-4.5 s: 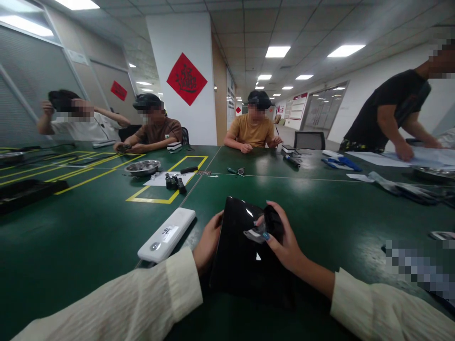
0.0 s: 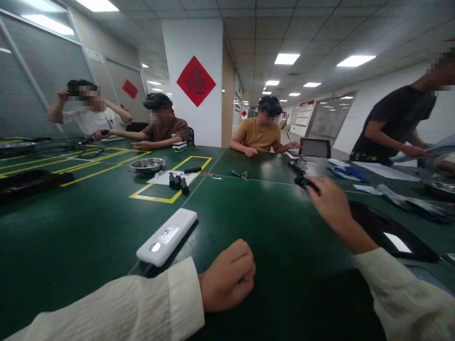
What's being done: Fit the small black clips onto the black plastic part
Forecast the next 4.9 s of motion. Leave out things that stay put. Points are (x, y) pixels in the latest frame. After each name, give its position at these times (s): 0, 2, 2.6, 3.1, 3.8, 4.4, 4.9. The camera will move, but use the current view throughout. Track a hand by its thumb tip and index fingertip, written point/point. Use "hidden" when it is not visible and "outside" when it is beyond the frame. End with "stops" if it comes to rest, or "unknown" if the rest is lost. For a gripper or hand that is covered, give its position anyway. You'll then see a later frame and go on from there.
glossy black plastic panel: (391, 234) (369, 221) (273, 243) (278, 270) (274, 269) stops
small black clip bracket: (306, 184) (223, 257) stops
left hand: (250, 273)/(250, 283) outside/(254, 335) outside/(251, 336) outside/(247, 336) outside/(258, 333) (259, 331)/(265, 329) (260, 332)/(263, 328)
right hand: (310, 187)/(309, 179) (346, 208)/(366, 199) (259, 248)/(270, 216) (250, 249)/(264, 227) unknown

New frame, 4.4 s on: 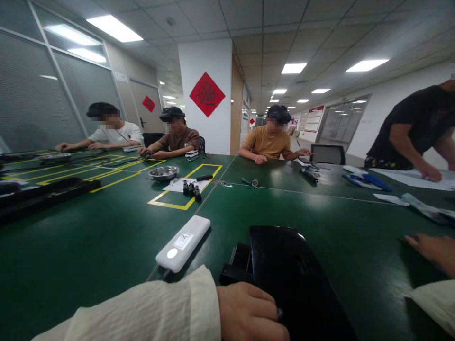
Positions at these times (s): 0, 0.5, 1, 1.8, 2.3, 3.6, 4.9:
small metal screw: hidden hidden (308, 234) (310, 235) (310, 235) (310, 226) (263, 267)
left hand: outside outside outside outside outside outside (267, 265)/(267, 281)

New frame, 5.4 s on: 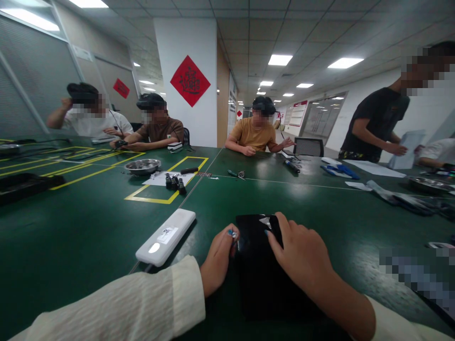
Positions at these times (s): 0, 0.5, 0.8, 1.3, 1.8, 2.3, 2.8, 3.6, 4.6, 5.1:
glossy black plastic panel: (269, 269) (268, 242) (274, 241) (256, 249) (250, 250) (252, 250) (252, 250) (256, 249) stops
small black clip bracket: (274, 227) (282, 224) (280, 230) (275, 240) (271, 237) (273, 237) (272, 236) (275, 237) hidden hidden
small metal screw: (235, 238) (226, 225) (244, 235) hidden hidden hidden hidden hidden hidden hidden
left hand: (233, 230)/(235, 247) (224, 220)/(229, 232) (244, 232)/(244, 245) (246, 233)/(251, 243) (247, 231)/(251, 249) (243, 232)/(247, 243) (244, 231)/(250, 241) (245, 233)/(247, 240) (242, 229)/(243, 236) (243, 229)/(241, 238)
right hand: (273, 232)/(276, 216) (292, 212)/(287, 206) (287, 224)/(279, 219) (278, 235)/(270, 225) (278, 239)/(270, 225) stops

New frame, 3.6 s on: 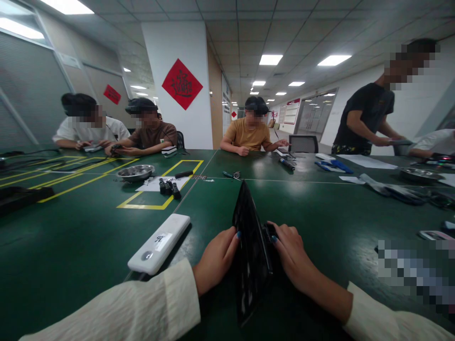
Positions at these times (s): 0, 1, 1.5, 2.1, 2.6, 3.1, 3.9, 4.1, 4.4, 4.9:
glossy black plastic panel: (252, 251) (253, 250) (252, 249) (252, 249) (253, 253) (250, 259) (246, 251) (246, 251) (247, 252) (248, 262)
small black clip bracket: (270, 237) hidden hidden hidden hidden hidden (273, 250) (273, 251) (275, 251) (277, 256)

